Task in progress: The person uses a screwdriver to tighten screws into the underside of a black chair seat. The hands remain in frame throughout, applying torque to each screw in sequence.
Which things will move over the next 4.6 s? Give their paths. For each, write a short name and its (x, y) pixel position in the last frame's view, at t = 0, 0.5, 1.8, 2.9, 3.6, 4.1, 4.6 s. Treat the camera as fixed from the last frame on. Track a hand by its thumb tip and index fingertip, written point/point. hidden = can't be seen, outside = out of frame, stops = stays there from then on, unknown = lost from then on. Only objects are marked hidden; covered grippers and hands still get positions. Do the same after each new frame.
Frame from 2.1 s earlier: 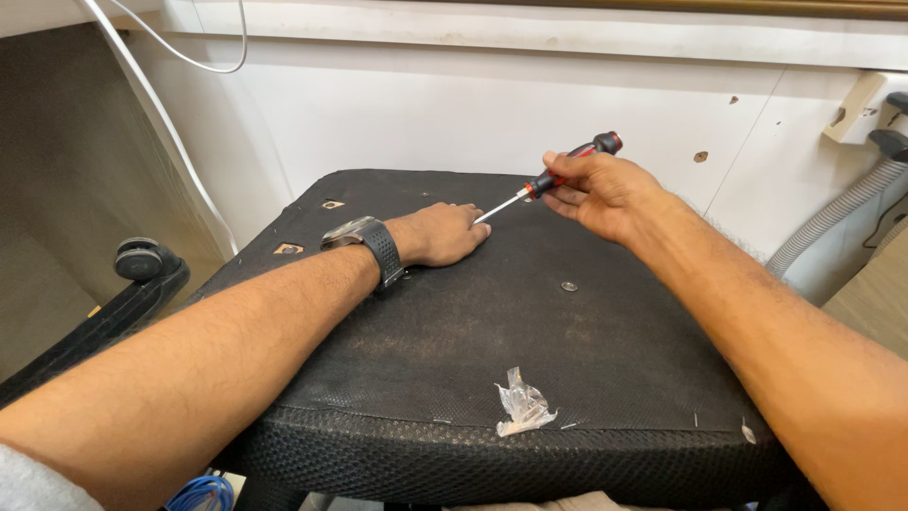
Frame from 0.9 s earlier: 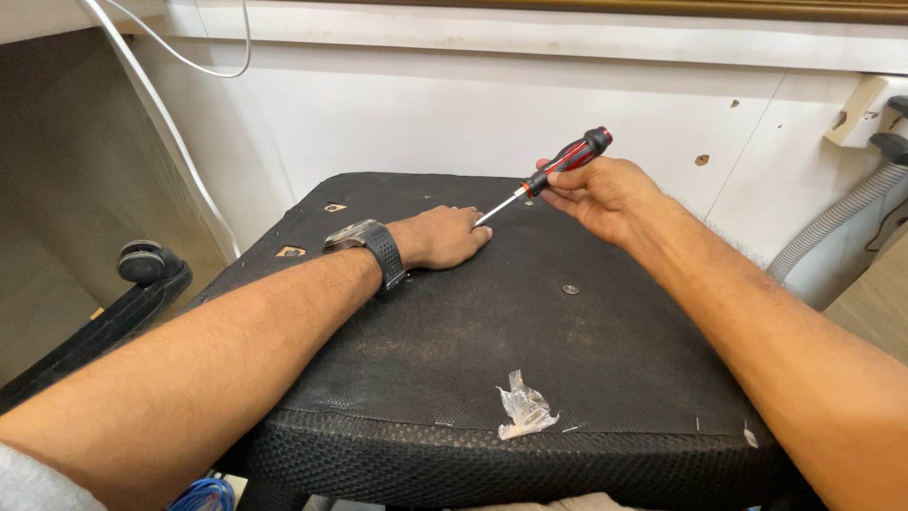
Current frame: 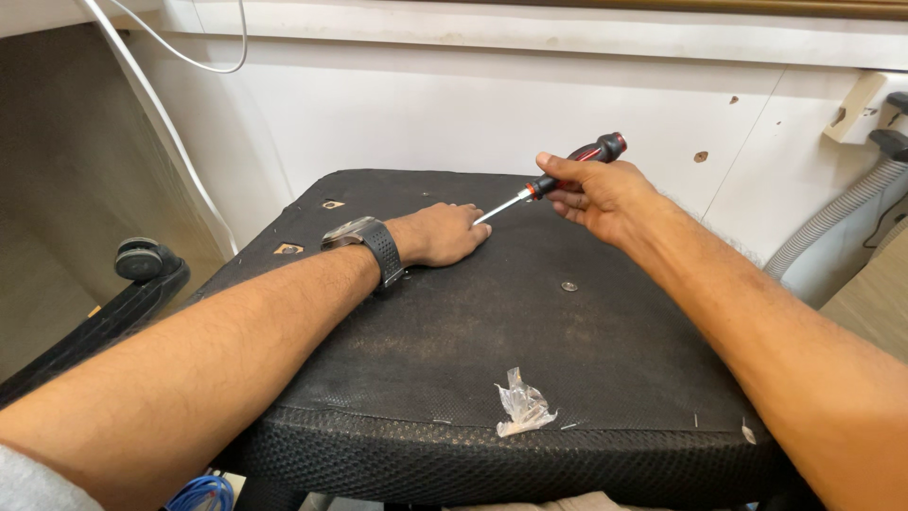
left hand: (485, 227)/(476, 228) (485, 227)/(474, 228) (506, 233)/(488, 197) (497, 227)/(485, 228) stops
right hand: (547, 166)/(559, 172) (544, 169)/(553, 164) (559, 161)/(562, 167) stops

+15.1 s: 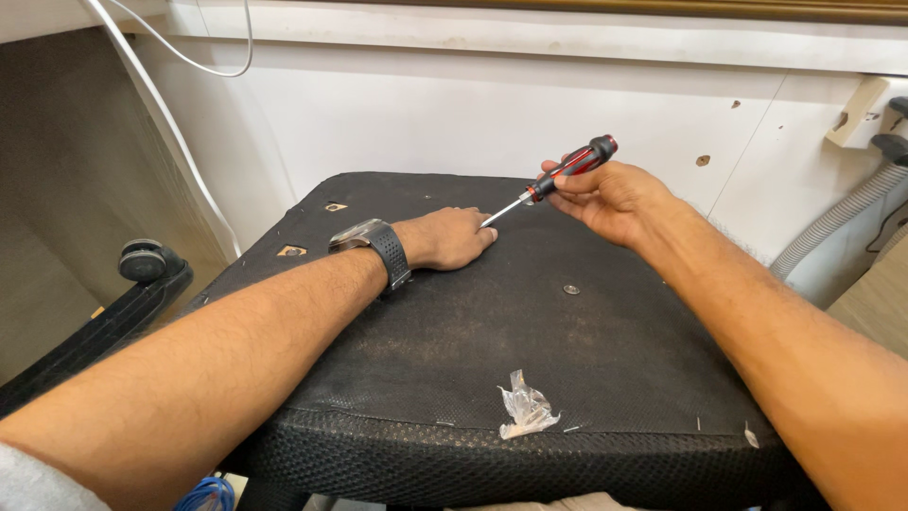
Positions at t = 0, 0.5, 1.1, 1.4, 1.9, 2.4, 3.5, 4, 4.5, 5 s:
red and black screwdriver: (543, 186) (553, 191) (546, 187) (543, 185) (547, 192) (542, 187) (543, 185) (562, 185) (553, 183) (551, 193)
left hand: (491, 232)/(483, 237) (493, 231)/(486, 233) (492, 232)/(487, 230) (491, 231)/(484, 237) (493, 230)/(487, 233) (491, 232)/(484, 236) (491, 232)/(481, 233) (473, 163)/(501, 162) (506, 226)/(489, 191) (500, 232)/(487, 224)
right hand: (556, 172)/(561, 166) (560, 168)/(570, 173) (559, 172)/(565, 172) (556, 170)/(562, 169) (563, 165)/(569, 164) (557, 169)/(560, 160) (557, 166)/(564, 164) (572, 162)/(575, 163) (567, 167)/(577, 167) (561, 167)/(573, 168)

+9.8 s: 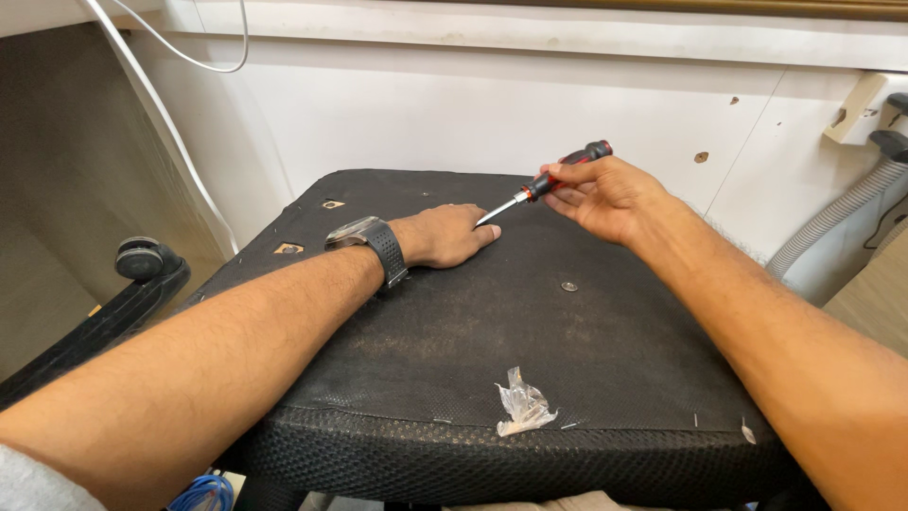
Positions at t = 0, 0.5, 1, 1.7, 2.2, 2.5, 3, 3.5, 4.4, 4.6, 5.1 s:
red and black screwdriver: (539, 186) (539, 182) (544, 189) (562, 165) (523, 145) (529, 147) (539, 171) (533, 179) (543, 185) (534, 177) (545, 176)
left hand: (496, 229)/(478, 234) (494, 229)/(478, 231) (495, 229)/(481, 230) (495, 230)/(484, 232) (493, 225)/(490, 213) (507, 230)/(503, 219) (504, 233)/(492, 228) (502, 231)/(485, 241) stops
right hand: (554, 166)/(564, 163) (550, 168)/(559, 167) (550, 164)/(561, 163) (569, 133)/(584, 141) (525, 126)/(532, 108) (511, 117)/(521, 107) (548, 146)/(552, 138) (541, 155)/(549, 152) (538, 156)/(549, 159) (538, 158)/(548, 152) (548, 149)/(556, 154)

